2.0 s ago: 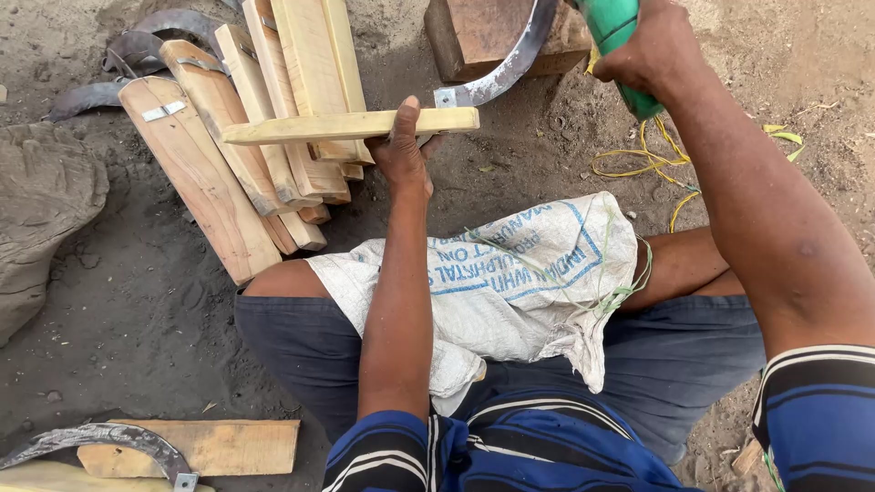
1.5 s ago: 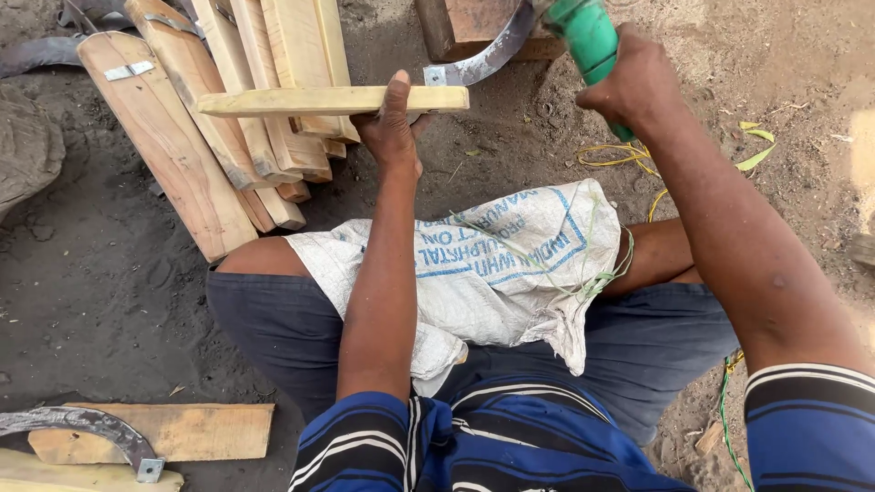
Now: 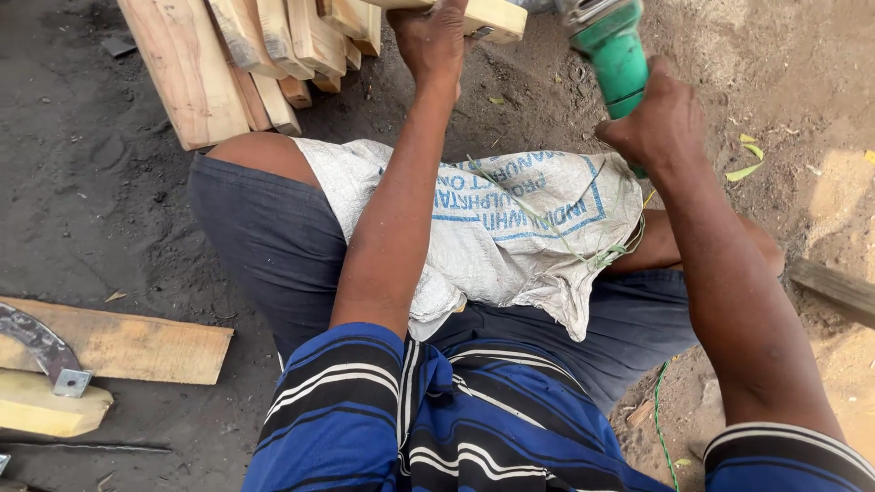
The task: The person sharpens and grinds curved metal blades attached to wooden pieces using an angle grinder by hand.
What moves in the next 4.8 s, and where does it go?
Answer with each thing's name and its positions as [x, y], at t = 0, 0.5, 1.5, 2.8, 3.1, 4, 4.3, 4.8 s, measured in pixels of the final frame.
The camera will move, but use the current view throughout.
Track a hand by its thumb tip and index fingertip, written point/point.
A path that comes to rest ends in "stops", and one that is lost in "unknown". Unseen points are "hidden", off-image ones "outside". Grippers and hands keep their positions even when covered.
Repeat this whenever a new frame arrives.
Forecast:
green angle grinder: [617, 61] [624, 48] [604, 45] [649, 2] outside [590, 91] [614, 70] [577, 26]
pale wooden plank with curved metal blade: [410, 4] outside outside [379, 1] [382, 5] outside outside [345, 29]
left hand: outside [464, 0]/outside outside [451, 1]/outside [453, 1]/[432, 2] outside/[428, 0] outside [387, 5]/[371, 14]
right hand: [609, 129]/[645, 79] [601, 116]/[647, 69] [586, 118]/[617, 77] [633, 71]/[672, 24] [635, 40]/[676, 6] [584, 153]/[618, 111] [592, 132]/[631, 93] [563, 102]/[583, 65]

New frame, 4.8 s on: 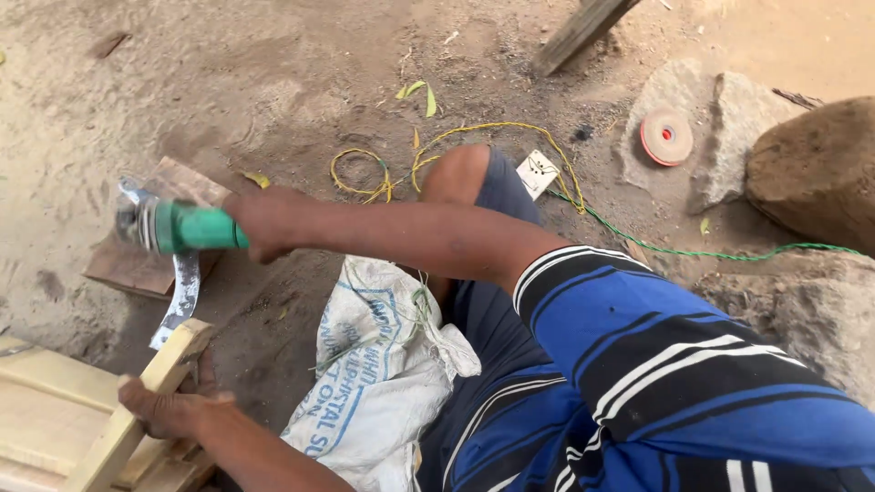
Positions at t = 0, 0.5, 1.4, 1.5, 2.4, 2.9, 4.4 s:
green angle grinder: [198, 227] [210, 252] [208, 263] [202, 248] [229, 267] [199, 236] [209, 155]
pale wooden plank with curved metal blade: [137, 414] [115, 447] [93, 461] [95, 468] [110, 460] [109, 453] [84, 444]
left hand: [125, 381]/[142, 375] [130, 385]/[142, 389] [115, 385]/[130, 383] [117, 388]/[129, 385] [126, 388]/[142, 389] [116, 396]/[134, 391] [103, 385]/[126, 368]
right hand: [266, 249]/[240, 220] [275, 268]/[253, 240] [279, 280]/[256, 249] [274, 262]/[250, 235] [297, 271]/[266, 244] [272, 231]/[205, 198] [242, 177]/[195, 134]

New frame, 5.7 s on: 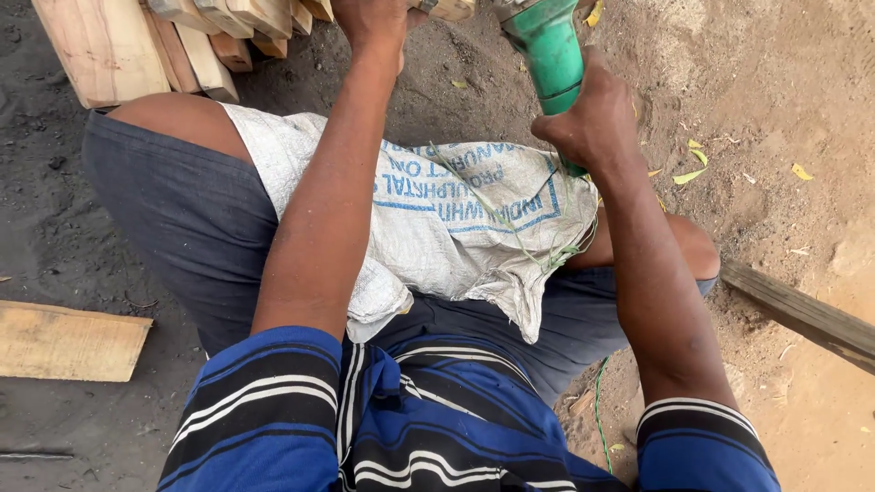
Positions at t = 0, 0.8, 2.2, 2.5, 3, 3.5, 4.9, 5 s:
green angle grinder: [552, 57] [571, 58] [522, 61] [565, 47] [601, 19] [556, 39] [557, 51] [541, 65]
pale wooden plank with curved metal blade: [440, 5] [433, 7] outside outside outside outside outside outside
right hand: [549, 127]/[579, 70] [570, 127]/[601, 72] [523, 127]/[544, 89] [552, 111]/[575, 79] [582, 84]/[612, 48] [541, 108]/[568, 72] [553, 110]/[587, 74] [545, 118]/[577, 85]

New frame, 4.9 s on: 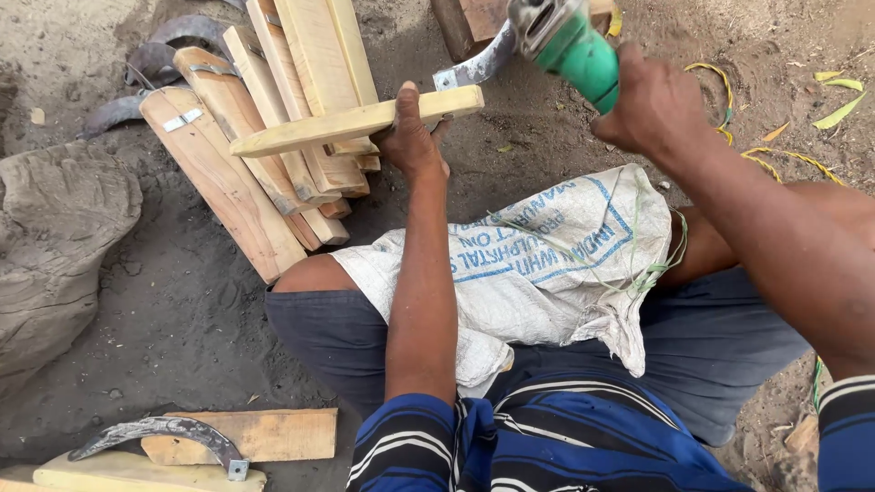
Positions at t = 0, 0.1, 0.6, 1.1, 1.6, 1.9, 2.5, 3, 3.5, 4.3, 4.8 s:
green angle grinder: [585, 63] [575, 83] [577, 82] [602, 44] [558, 105] [592, 55] [564, 99] outside [725, 8] [616, 53] [618, 33]
pale wooden plank with curved metal blade: [362, 120] [361, 124] [365, 107] [354, 118] [352, 121] [348, 116] [350, 107] [352, 90] [503, 188] [527, 170] [520, 162]
left hand: [411, 92]/[401, 95] [410, 92]/[401, 97] [413, 74]/[409, 82] [402, 87]/[404, 92] [416, 99]/[388, 98] [421, 95]/[401, 98] [433, 85]/[419, 96] [450, 74]/[416, 64] [493, 161]/[489, 115] [534, 164]/[507, 138] [527, 156]/[513, 143]
right hand: [610, 115]/[631, 62] [603, 126]/[624, 79] [585, 148]/[610, 92] [607, 108]/[635, 56] [574, 162]/[588, 113] [599, 118]/[621, 72] [578, 158]/[592, 110] outside [708, 80]/[715, 38] [639, 106]/[642, 41] [634, 101]/[642, 41]

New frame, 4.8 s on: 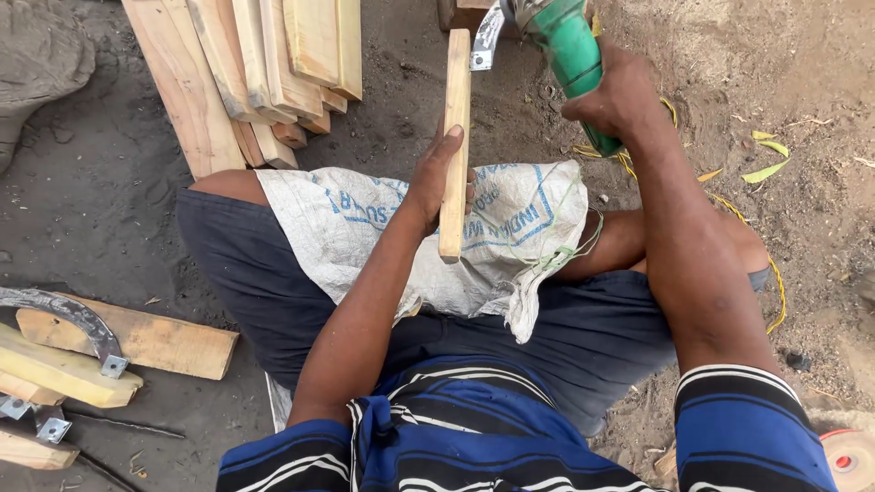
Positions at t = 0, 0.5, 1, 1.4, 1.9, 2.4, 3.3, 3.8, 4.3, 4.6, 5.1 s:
green angle grinder: [571, 49] [561, 75] [572, 48] [580, 52] [541, 65] [547, 69] [534, 104] [552, 62] [570, 28] [646, 33] [580, 59]
pale wooden plank with curved metal blade: [455, 142] [456, 151] [462, 182] [463, 196] [462, 206] [455, 200] [442, 193] [451, 193] [453, 202] [458, 199] [327, 75]
left hand: [459, 133]/[456, 125] [459, 131]/[460, 124] [464, 168]/[465, 165] [466, 187]/[457, 168] [493, 227]/[438, 171] [480, 227]/[433, 168] [466, 195]/[465, 186] [465, 183]/[467, 181] [472, 196]/[471, 184] [484, 202]/[443, 153] [338, 66]/[314, 39]
right hand: [571, 117]/[591, 65] [565, 133]/[583, 66] [565, 114]/[596, 60] [576, 111]/[609, 58] [552, 123]/[576, 68] [553, 124]/[568, 58] [545, 152]/[554, 87] [554, 128]/[580, 66] [575, 93]/[602, 41] [616, 90]/[647, 56] [567, 123]/[587, 79]

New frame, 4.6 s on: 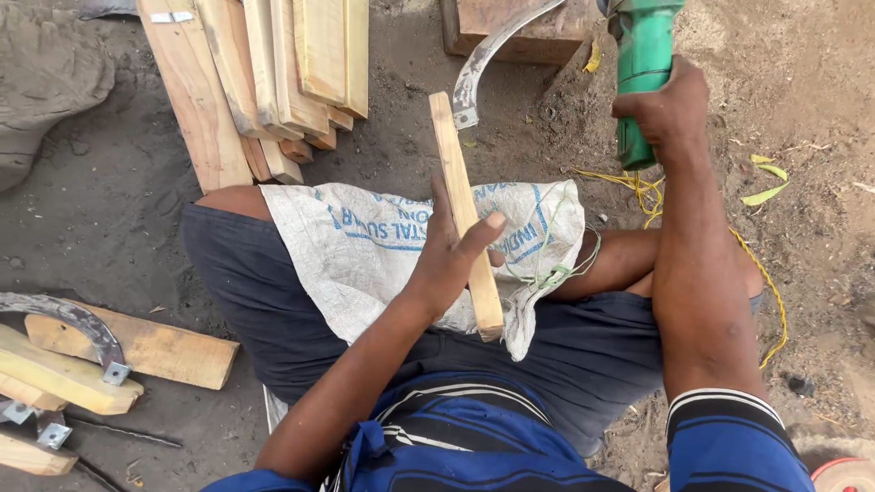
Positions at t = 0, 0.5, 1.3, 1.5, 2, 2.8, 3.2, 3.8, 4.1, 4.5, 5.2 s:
green angle grinder: [644, 57] [582, 81] [580, 34] [568, 36] [535, 99] [571, 104] [572, 111] [640, 75] [713, 49] [749, 49] [758, 49]
pale wooden plank with curved metal blade: [465, 213] [342, 96] [283, 73] [280, 74] [283, 76] [436, 196] [468, 219] [477, 214] outside outside outside
left hand: [490, 215]/[451, 170] [353, 88]/[330, 64] [268, 53]/[286, 59] [269, 51]/[285, 56] [278, 53]/[291, 60] [452, 221]/[447, 212] [483, 241]/[478, 229] [514, 227]/[476, 178] [518, 37]/outside outside outside
right hand: [617, 111]/[646, 79] [570, 142]/[589, 101] [569, 90]/[598, 27] [560, 92]/[587, 35] [534, 155]/[554, 106] [581, 164]/[585, 119] [580, 169]/[589, 121] [621, 123]/[645, 95] [668, 102]/[688, 73] [698, 104]/[718, 74] [706, 97]/[730, 69]

